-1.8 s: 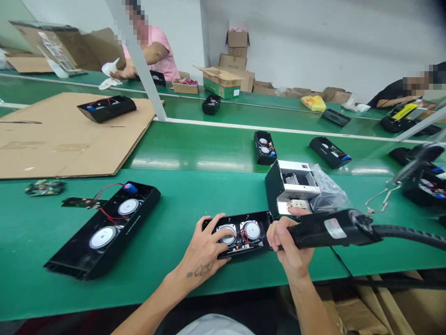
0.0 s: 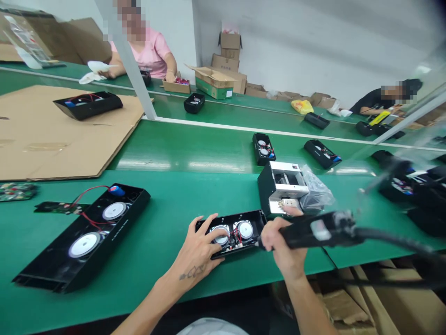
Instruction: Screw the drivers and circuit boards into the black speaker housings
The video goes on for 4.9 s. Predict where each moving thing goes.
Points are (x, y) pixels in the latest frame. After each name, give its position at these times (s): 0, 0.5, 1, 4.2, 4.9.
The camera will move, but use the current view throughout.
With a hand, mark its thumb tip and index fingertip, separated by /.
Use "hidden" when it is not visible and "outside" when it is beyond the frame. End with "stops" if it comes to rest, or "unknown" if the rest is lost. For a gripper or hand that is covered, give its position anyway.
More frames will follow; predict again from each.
black electric screwdriver: (310, 232) (312, 192) (323, 187) (305, 202) (305, 202)
black speaker housing with two drivers: (232, 234) (237, 240) (236, 238) (211, 142) (211, 142)
black speaker housing with two drivers: (91, 236) (91, 236) (91, 236) (154, 225) (226, 241)
green circuit board with red wires: (59, 208) (59, 208) (59, 208) (116, 210) (221, 275)
left hand: (225, 257)/(221, 253) (225, 256)/(220, 253) (226, 257)/(220, 253) (141, 236)/(133, 225) (208, 274)/(211, 242)
right hand: (287, 219)/(302, 208) (291, 195)/(301, 191) (295, 188)/(306, 184) unknown

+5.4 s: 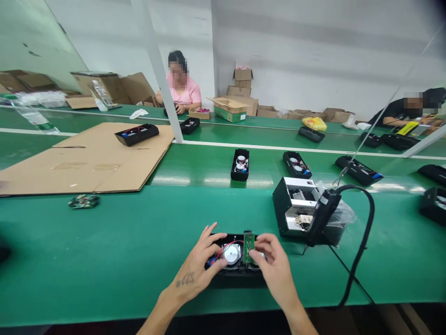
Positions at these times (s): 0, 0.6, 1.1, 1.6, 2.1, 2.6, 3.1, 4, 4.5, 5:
black speaker housing with two drivers: (239, 260) (245, 259) (245, 256) (244, 244) (244, 243) (245, 244) (246, 257) (252, 241) (249, 238) (254, 245)
left hand: (226, 263)/(223, 258) (223, 278)/(230, 266) (229, 282)/(231, 271) (234, 258)/(221, 246) (236, 261)/(219, 247) (236, 264)/(226, 254) (231, 279)/(227, 274) (241, 263)/(234, 251) (242, 253)/(229, 244) (240, 266)/(239, 259)
right hand: (248, 252)/(248, 244) (250, 273)/(236, 280) (245, 280)/(230, 276) (238, 253)/(235, 243) (234, 256)/(231, 244) (236, 258)/(231, 246) (313, 219)/(323, 213) (245, 256)/(241, 245) (242, 248)/(240, 238) (250, 257)/(246, 247)

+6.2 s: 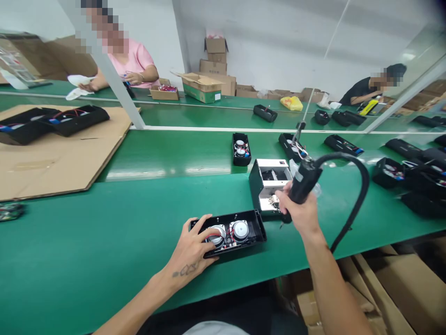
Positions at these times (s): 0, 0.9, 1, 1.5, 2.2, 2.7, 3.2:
black electric screwdriver: (301, 186) (287, 219) (284, 220) (277, 228) (308, 176) (270, 217) (326, 185)
right hand: (279, 190)/(287, 190) (251, 220)/(259, 213) (249, 221)/(257, 215) (241, 230)/(251, 226) (282, 180)/(293, 179) (232, 227)/(239, 212) (299, 175)/(312, 176)

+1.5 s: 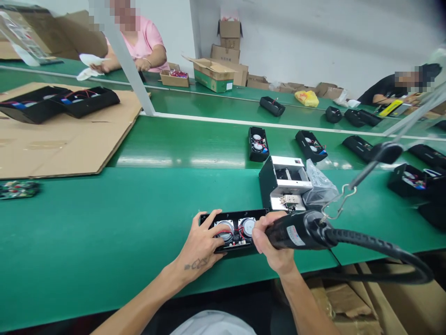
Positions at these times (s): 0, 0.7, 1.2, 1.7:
black electric screwdriver: (293, 231) (330, 179) (292, 222) (349, 190)
right hand: (255, 231)/(265, 227) (301, 181)/(312, 181) (252, 229)/(261, 214) (321, 177)/(334, 179)

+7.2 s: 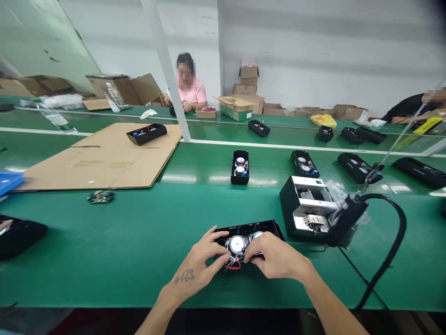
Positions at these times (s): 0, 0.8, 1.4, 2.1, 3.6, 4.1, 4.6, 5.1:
black electric screwdriver: (346, 220) (346, 220) (346, 220) (346, 220) (346, 220) (346, 220) (352, 229) (366, 208)
black speaker housing with two drivers: (248, 246) (248, 245) (247, 245) (250, 246) (251, 233) (250, 235) (251, 243) (252, 243)
green circuit board with red wires: (237, 258) (259, 233) hidden hidden hidden hidden hidden hidden
left hand: (230, 257)/(231, 260) (238, 257)/(243, 258) (231, 256)/(235, 247) (238, 268)/(244, 257) (244, 247)/(226, 239) (240, 258)/(237, 248) (243, 265)/(236, 260) (242, 263)/(236, 259)
right hand: (255, 257)/(242, 267) (264, 232)/(254, 232) (257, 249)/(245, 258) (257, 265)/(251, 267) (245, 244)/(240, 233) (248, 246)/(238, 238) (331, 220)/(342, 219) (337, 198)/(347, 203)

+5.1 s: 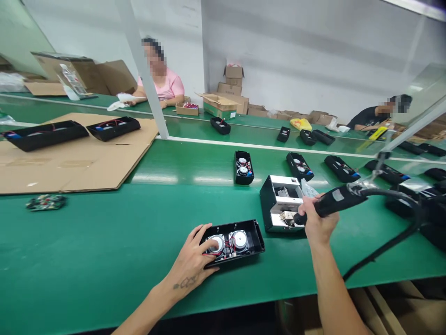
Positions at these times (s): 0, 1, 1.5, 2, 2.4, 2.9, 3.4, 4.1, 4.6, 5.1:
black electric screwdriver: (329, 203) (284, 230) (308, 231) (362, 214) (312, 208) (310, 220) (337, 208) (309, 230) stops
right hand: (306, 195)/(315, 200) (253, 232)/(260, 225) (275, 233)/(283, 217) (325, 200)/(338, 205) (289, 208)/(296, 206) (282, 223)/(285, 215) (311, 196)/(322, 200) (276, 229)/(282, 223) unknown

